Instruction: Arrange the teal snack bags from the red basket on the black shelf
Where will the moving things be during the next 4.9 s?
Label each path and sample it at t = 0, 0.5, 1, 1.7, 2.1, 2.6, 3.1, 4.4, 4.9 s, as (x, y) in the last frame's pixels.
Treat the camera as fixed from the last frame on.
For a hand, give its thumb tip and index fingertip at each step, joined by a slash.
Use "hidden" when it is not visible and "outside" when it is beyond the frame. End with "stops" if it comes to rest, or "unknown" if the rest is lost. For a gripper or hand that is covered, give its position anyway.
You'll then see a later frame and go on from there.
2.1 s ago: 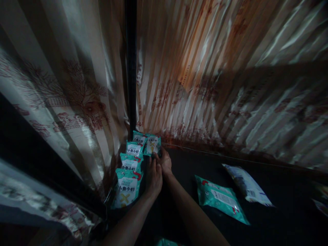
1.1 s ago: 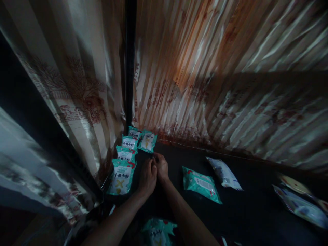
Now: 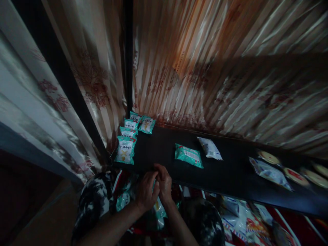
teal snack bag: hidden hidden (154, 187) (156, 193) (160, 193) (161, 190) (154, 183) (154, 185) (151, 180)
left hand: (157, 183)/(159, 174) (153, 195)/(155, 186) (148, 198)/(148, 181) (146, 210)/(147, 194) (149, 204)/(150, 189) (153, 203)/(153, 189) (148, 195)/(149, 186) (152, 183)/(152, 177) (149, 175)/(148, 174)
right hand: (158, 174)/(153, 167) (163, 191)/(159, 184) (162, 187)/(162, 182) (165, 201)/(167, 190) (172, 203)/(175, 191) (177, 195)/(176, 186) unknown

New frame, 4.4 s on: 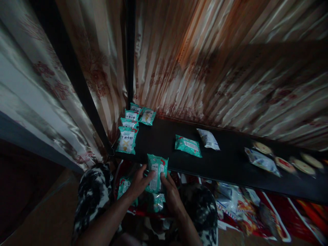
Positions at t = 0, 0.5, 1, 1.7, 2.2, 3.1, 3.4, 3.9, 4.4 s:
teal snack bag: (156, 172) (153, 168) (153, 168) (155, 166) (157, 168) (153, 166) (153, 167) (154, 168) (157, 168)
left hand: (154, 171)/(153, 165) (151, 163)/(150, 163) (150, 163)/(147, 161) (147, 162)/(150, 162) (147, 164)/(149, 161) (154, 170)/(154, 167) (154, 170)/(154, 167) (151, 169)/(152, 165) (154, 170)/(155, 164)
right hand: (163, 173)/(159, 167) (158, 177)/(159, 167) (155, 179)/(160, 169) (158, 181)/(162, 170) (160, 186)/(162, 171) (157, 190)/(153, 176) (156, 193)/(153, 180) (160, 183)/(164, 174) (162, 181)/(164, 176)

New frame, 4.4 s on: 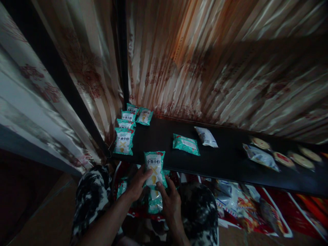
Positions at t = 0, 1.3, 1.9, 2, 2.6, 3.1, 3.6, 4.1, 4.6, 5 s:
teal snack bag: (155, 169) (162, 176) (157, 167) (155, 161) (159, 152) (157, 148) (154, 142) (150, 135) (149, 132) (148, 127)
left hand: (151, 170)/(153, 165) (157, 179)/(156, 168) (152, 168)/(151, 163) (151, 165)/(148, 158) (155, 155)/(152, 151) (153, 153)/(151, 147) (149, 147)/(146, 142) (147, 143)/(144, 136) (147, 144)/(145, 135) (147, 138)/(145, 130)
right hand: (160, 182)/(163, 176) (173, 165)/(173, 168) (165, 169)/(165, 161) (161, 170)/(162, 162) (161, 165)/(163, 156) (160, 158)/(163, 151) (157, 151)/(158, 147) (154, 142)/(154, 140) (153, 139)/(153, 137) (152, 134)/(152, 132)

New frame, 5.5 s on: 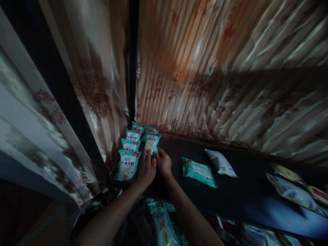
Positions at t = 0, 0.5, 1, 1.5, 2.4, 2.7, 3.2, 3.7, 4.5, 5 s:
teal snack bag: (162, 227) (162, 227) (162, 227) (162, 227) (162, 227) (162, 227) (162, 227) (162, 227) (154, 227) (151, 227)
left hand: (153, 159)/(150, 151) (153, 158)/(149, 150) (152, 157)/(149, 150) (152, 157)/(150, 149) (152, 158)/(150, 151) (154, 165)/(154, 157) (153, 184)/(158, 172) (152, 223)/(162, 213) outside/(152, 232) (146, 236)/(142, 220)
right hand: (155, 152)/(155, 149) (154, 149)/(154, 146) (153, 148)/(154, 145) (153, 149)/(155, 144) (154, 152)/(157, 146) (157, 155)/(160, 150) (159, 170)/(156, 164) (165, 219)/(157, 209) (166, 227)/(165, 217) (163, 237)/(163, 227)

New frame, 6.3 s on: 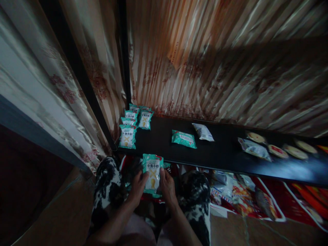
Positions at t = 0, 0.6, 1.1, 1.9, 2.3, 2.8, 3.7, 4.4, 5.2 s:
teal snack bag: (152, 174) (149, 166) (154, 167) (158, 168) (159, 170) (156, 172) (152, 173) (151, 178) (153, 169)
right hand: (161, 169)/(155, 174) (159, 172)/(160, 166) (160, 174)/(158, 167) (160, 176)/(158, 169) (162, 175)/(158, 172) (161, 174)/(156, 174) (159, 174)/(156, 180) (159, 180)/(155, 180) (158, 174)/(155, 167)

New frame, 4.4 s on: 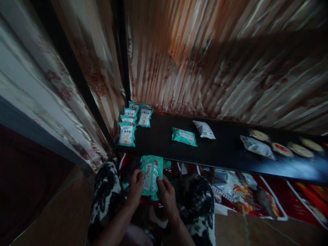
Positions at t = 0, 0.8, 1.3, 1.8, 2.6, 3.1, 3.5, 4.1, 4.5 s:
teal snack bag: (151, 176) (153, 169) (153, 166) (151, 163) (149, 163) (151, 155) (152, 148) (150, 139) (150, 131)
left hand: (144, 172)/(144, 174) (144, 169)/(146, 166) (152, 166)/(152, 161) (150, 166)/(148, 162) (146, 162)/(146, 161) (144, 159)/(143, 155) (143, 156)/(143, 150) (140, 152)/(142, 147) (142, 144)/(142, 138)
right hand: (158, 178)/(154, 178) (157, 172)/(155, 165) (156, 172)/(154, 164) (153, 174)/(151, 166) (157, 169)/(153, 169) (156, 161)/(155, 162) (157, 153)/(157, 156) (155, 144)/(155, 146) (154, 136)/(154, 137)

